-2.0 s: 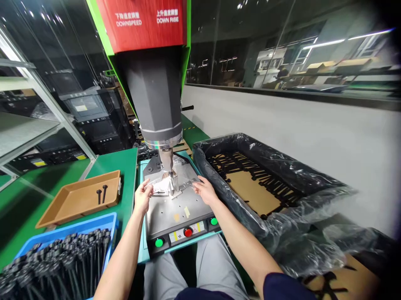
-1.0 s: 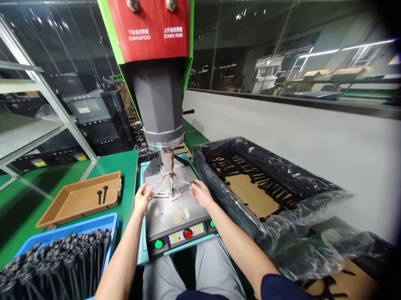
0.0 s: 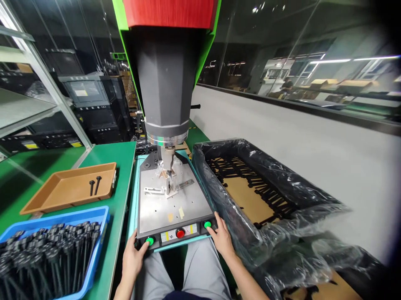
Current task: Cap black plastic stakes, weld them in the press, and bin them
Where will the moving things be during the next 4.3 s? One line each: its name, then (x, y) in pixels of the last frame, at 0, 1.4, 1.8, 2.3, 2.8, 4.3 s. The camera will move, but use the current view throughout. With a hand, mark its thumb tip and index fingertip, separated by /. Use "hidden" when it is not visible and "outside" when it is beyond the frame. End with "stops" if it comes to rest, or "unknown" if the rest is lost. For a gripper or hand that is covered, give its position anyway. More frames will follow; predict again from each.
black plastic stake with cap: (169, 182) (169, 182) (169, 182) (169, 181) (170, 185) (132, 266)
clear plastic film: (169, 175) (169, 175) (164, 176) (162, 176) (161, 177) (168, 179)
left hand: (148, 240)/(139, 229) (150, 195)/(151, 191) (153, 190)/(151, 187) (151, 188)/(149, 184) (151, 187)/(149, 183) (130, 274)/(131, 278)
right hand: (210, 225)/(214, 211) (204, 221)/(206, 214) (163, 209)/(162, 199) (169, 178)/(171, 170) (171, 178)/(171, 175) (129, 267)/(126, 241)

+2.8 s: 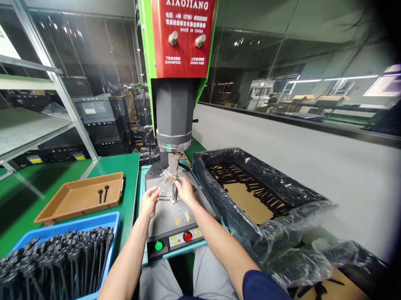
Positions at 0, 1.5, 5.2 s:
black plastic stake with cap: (176, 190) (147, 262) hidden
left hand: (160, 190)/(157, 187) (148, 264)/(149, 269) (145, 234)/(140, 249)
right hand: (177, 183)/(176, 180) (146, 260)/(142, 237) (244, 226)/(247, 224)

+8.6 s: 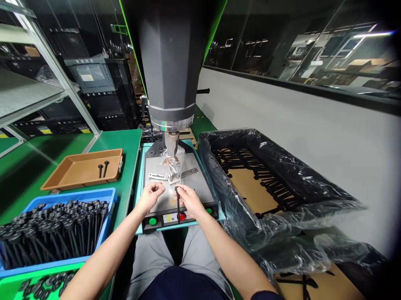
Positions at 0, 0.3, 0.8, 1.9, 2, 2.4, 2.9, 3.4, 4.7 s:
black plastic stake: (178, 204) (171, 194) (180, 178) (172, 170) stops
small black plastic cap: (177, 189) (173, 178) (180, 167) (173, 160) (173, 160) (173, 160) hidden hidden hidden
left hand: (167, 189)/(165, 190) (164, 180)/(163, 179) (166, 174)/(164, 172) (164, 169)/(162, 167) (164, 169)/(162, 167) (164, 171)/(162, 169) (164, 173)/(162, 170) (160, 177)/(158, 178) (150, 220)/(142, 210)
right hand: (176, 189)/(174, 187) (172, 179)/(172, 174) (180, 169)/(180, 164) (172, 160)/(172, 155) (173, 159)/(172, 156) (179, 159)/(176, 156) (178, 173)/(176, 171) (183, 192)/(180, 191) (210, 211)/(216, 198)

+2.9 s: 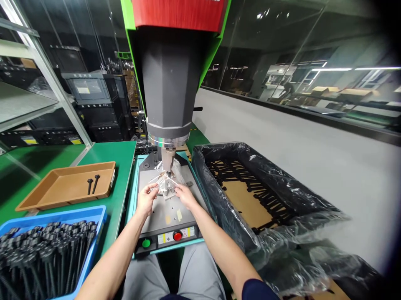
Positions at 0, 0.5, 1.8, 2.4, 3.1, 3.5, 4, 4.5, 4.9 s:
black plastic stake: (167, 184) (167, 184) (167, 184) (167, 184) (167, 184) (167, 184) (170, 182) (166, 242) (132, 259)
small black plastic cap: hidden hidden hidden hidden hidden hidden hidden (166, 221) (130, 251)
left hand: (160, 188)/(157, 185) (156, 193)/(154, 193) (143, 242)/(134, 230) (143, 243)/(135, 230) (159, 202)/(157, 192) (160, 188)/(160, 184) (159, 187)/(159, 182) (153, 207)/(154, 205) (125, 281)/(128, 282)
right hand: (174, 188)/(172, 185) (179, 209)/(176, 207) (207, 228)/(213, 213) (207, 229)/(213, 213) (184, 215)/(182, 212) (173, 185)/(173, 176) (169, 174)/(168, 172) (163, 223)/(165, 219) (125, 262)/(127, 244)

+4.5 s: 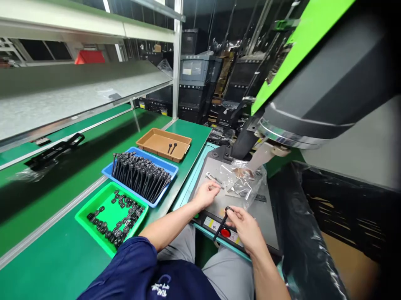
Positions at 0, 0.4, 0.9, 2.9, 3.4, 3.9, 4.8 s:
black plastic stake: (221, 225) (195, 214) (106, 164) hidden hidden hidden hidden
small black plastic cap: (227, 209) (196, 208) (104, 154) hidden hidden hidden hidden
black plastic stake: hidden hidden hidden hidden hidden (274, 274) (235, 223)
small black plastic cap: hidden hidden hidden hidden hidden (206, 202) (234, 211)
left hand: (220, 190)/(221, 189) (190, 223)/(190, 225) (107, 164)/(106, 163) unknown
right hand: (228, 209)/(227, 207) (196, 211)/(196, 201) (199, 214)/(198, 207) unknown

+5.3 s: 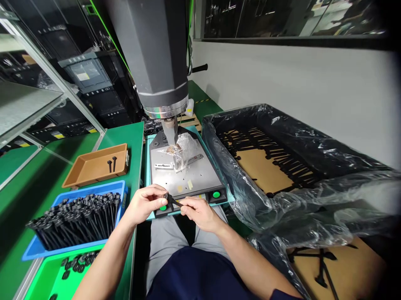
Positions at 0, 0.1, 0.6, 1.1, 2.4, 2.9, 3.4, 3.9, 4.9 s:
black plastic stake: (177, 203) (177, 204) (180, 202) (181, 195) (174, 156) stops
small black plastic cap: (167, 197) (167, 197) (171, 195) (172, 181) (174, 148) stops
clear plastic film: (180, 151) (180, 151) (180, 151) (180, 151) (171, 154) (172, 155) (179, 152) stops
left hand: (167, 201)/(169, 197) (167, 202)/(168, 198) (171, 199)/(173, 196) (163, 169)/(162, 174) (168, 159)/(164, 148) (168, 161)/(164, 148) stops
right hand: (181, 207)/(181, 215) (182, 207)/(182, 215) (182, 205)/(180, 211) (173, 179)/(171, 181) (173, 150)/(174, 145) (175, 150)/(175, 145) (190, 151)/(192, 145) (198, 151)/(201, 150) (196, 158)/(195, 159)

